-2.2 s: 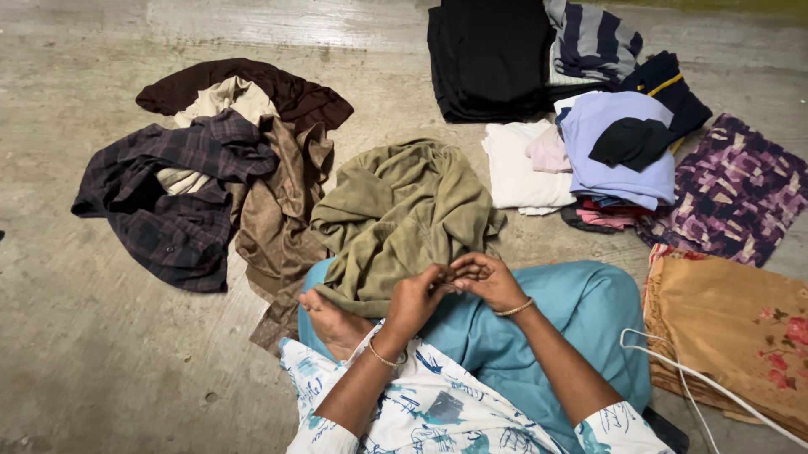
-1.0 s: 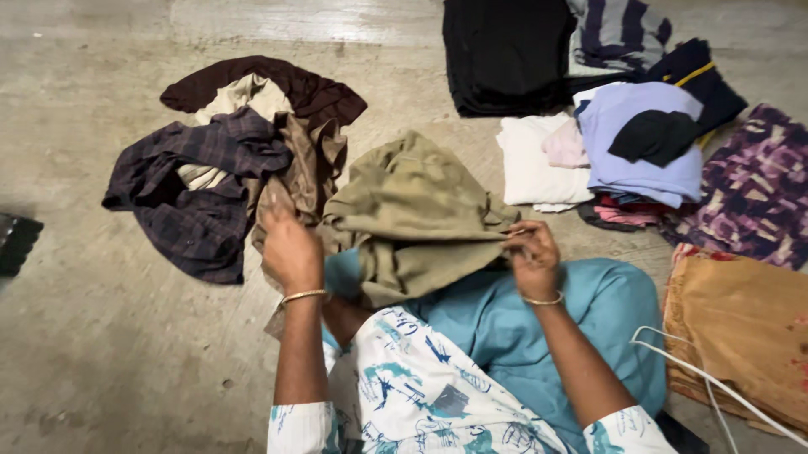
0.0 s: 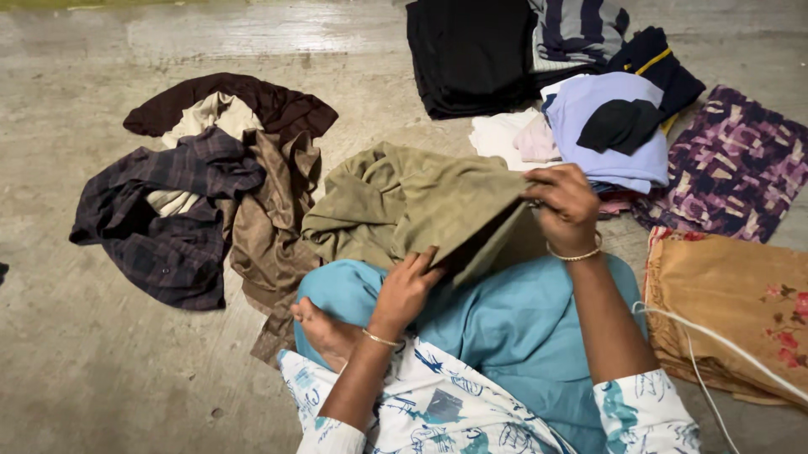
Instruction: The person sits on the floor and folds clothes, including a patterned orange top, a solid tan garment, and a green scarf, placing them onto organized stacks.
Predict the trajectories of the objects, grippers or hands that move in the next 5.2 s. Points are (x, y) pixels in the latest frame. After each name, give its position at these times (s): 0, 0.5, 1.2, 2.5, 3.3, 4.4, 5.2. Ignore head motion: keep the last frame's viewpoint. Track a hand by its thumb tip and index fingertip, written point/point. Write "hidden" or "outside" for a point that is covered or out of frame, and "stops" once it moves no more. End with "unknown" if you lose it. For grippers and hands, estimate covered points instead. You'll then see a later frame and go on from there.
olive green trousers: (417, 212) (385, 217) (405, 215) (412, 218) (416, 226) stops
left hand: (425, 281)/(441, 264) (462, 267)/(438, 242) (380, 240)/(376, 235) (487, 294)/(487, 288) (440, 269)/(441, 248) (422, 250)/(435, 237) (423, 244)/(429, 233)
right hand: (546, 200)/(528, 192) (446, 201)/(430, 198) (550, 169)/(545, 164) (507, 287)/(489, 271) (488, 332)/(455, 326) (476, 327)/(483, 304) (460, 318)/(469, 312)

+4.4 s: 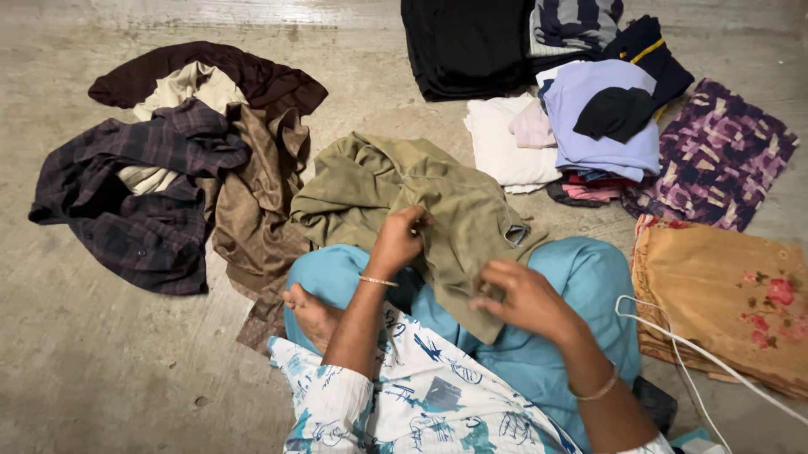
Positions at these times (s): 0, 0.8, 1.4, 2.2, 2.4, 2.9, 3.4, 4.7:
left hand: (415, 234)/(428, 221) (415, 227)/(422, 216) (415, 235)/(420, 227) (427, 244)/(433, 233) (446, 255)/(440, 226) (449, 259)/(450, 232) (418, 248)/(419, 237) (443, 307)/(449, 296)
right hand: (474, 311)/(480, 288) (455, 302)/(464, 296) (499, 295)/(503, 292) (501, 292)/(506, 289) (524, 277)/(527, 273) (513, 276)/(522, 276) (507, 309)/(510, 301) (517, 253)/(513, 240)

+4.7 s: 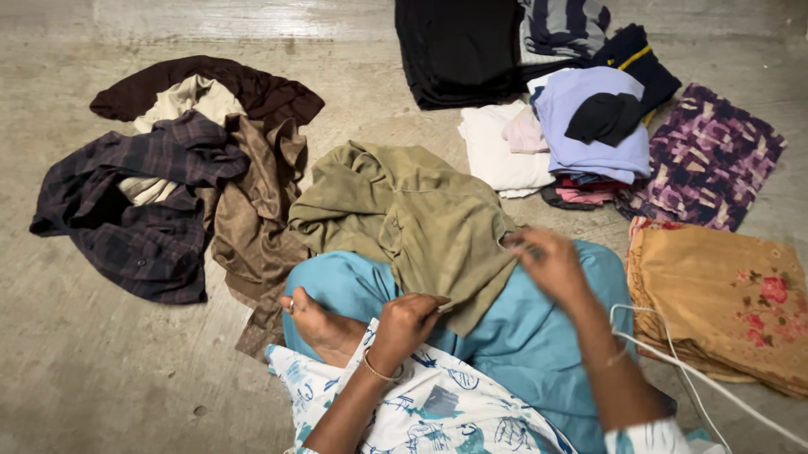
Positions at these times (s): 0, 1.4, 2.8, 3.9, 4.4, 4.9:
left hand: (439, 313)/(445, 301) (458, 324)/(464, 312) (412, 282)/(420, 271) (419, 224)/(423, 200) (421, 213)/(425, 204) (437, 236)/(440, 218)
right hand: (510, 257)/(506, 244) (473, 313)/(452, 290) (501, 302)/(485, 295) (542, 267)/(520, 246) (569, 251)/(547, 222) (573, 262)/(542, 233)

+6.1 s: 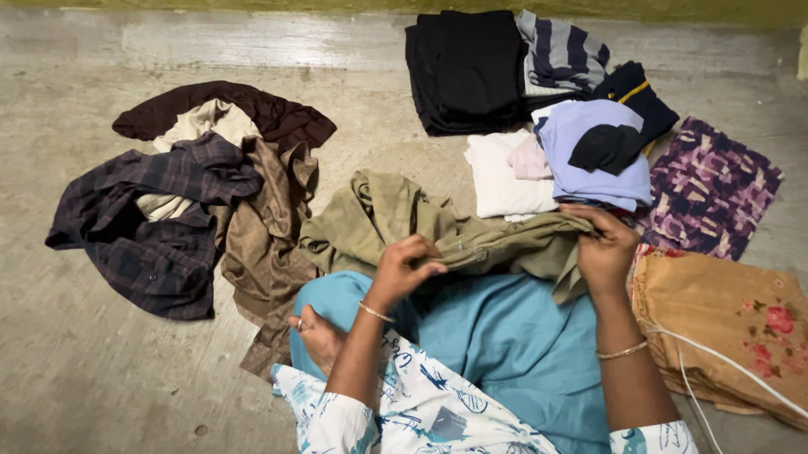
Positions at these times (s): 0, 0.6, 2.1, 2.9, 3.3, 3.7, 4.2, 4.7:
olive green trousers: (429, 237) (446, 240) (453, 258) (424, 164) (382, 133) (441, 232) (423, 230) (422, 223)
left hand: (439, 265)/(435, 257) (435, 279)/(446, 260) (469, 333)/(449, 317) (272, 89)/(251, 74) (314, 207)/(305, 214) (375, 240)/(374, 239) (459, 286)/(467, 277) (423, 257)/(422, 249)
right hand: (582, 230)/(570, 208) (638, 233)/(628, 218) (557, 278)/(549, 271) (672, 207)/(667, 202) (655, 212)/(651, 197) (613, 233)/(611, 223) (608, 234)/(608, 229) (613, 238)/(614, 230)

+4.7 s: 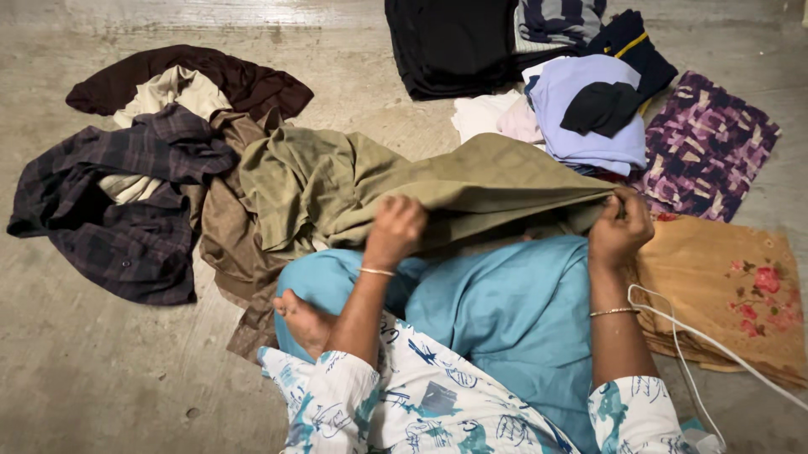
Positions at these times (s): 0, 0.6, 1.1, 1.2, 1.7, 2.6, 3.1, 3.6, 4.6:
olive green trousers: (417, 192) (417, 186) (430, 206) (433, 209) (430, 212) (430, 212) (429, 211) (428, 205) (433, 214)
left hand: (419, 228)/(418, 219) (394, 207)/(393, 204) (411, 230)/(398, 238) (414, 241)/(409, 240) (370, 223)/(370, 217) (374, 226)/(375, 222) (393, 220)/(384, 214) (357, 199)/(360, 192) (423, 256)/(420, 251)
right hand: (617, 199)/(619, 191) (613, 196)/(615, 190) (622, 200)/(626, 190) (626, 201)/(630, 191) (636, 202)/(642, 195) (636, 204)/(640, 198) (637, 203)/(641, 197) (633, 205)/(637, 198) (641, 206)/(647, 201)

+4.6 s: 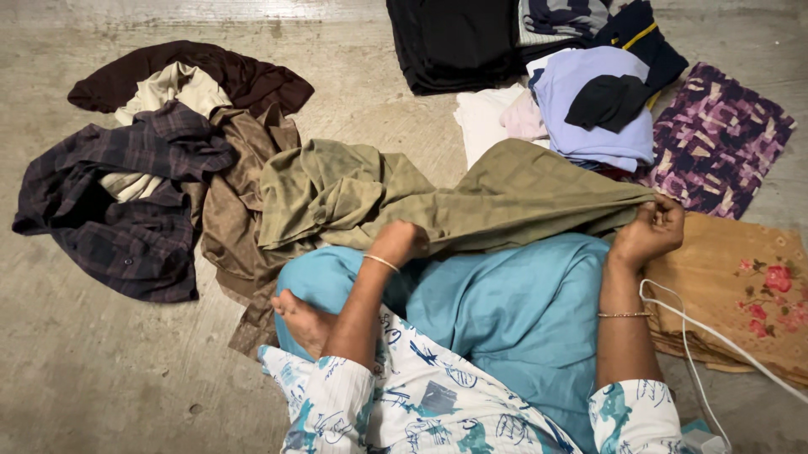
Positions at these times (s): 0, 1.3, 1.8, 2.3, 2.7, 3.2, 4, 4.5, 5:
olive green trousers: (436, 208) (436, 202) (441, 205) (434, 173) (461, 166) (451, 168) (438, 233) (437, 237) (430, 238)
left hand: (426, 250)/(422, 245) (394, 232)/(393, 231) (401, 243)/(399, 243) (301, 173)/(304, 163) (285, 113)/(293, 96) (290, 130)/(288, 129) (364, 298)/(370, 289) (362, 294)/(375, 273) (360, 274)/(359, 270)
right hand: (648, 202)/(654, 197) (656, 207)/(663, 202) (664, 213)/(671, 209) (629, 188)/(634, 175) (710, 140)/(710, 120) (737, 126)/(731, 117) (657, 281)/(652, 270) (521, 274)/(510, 258) (501, 290)/(503, 279)

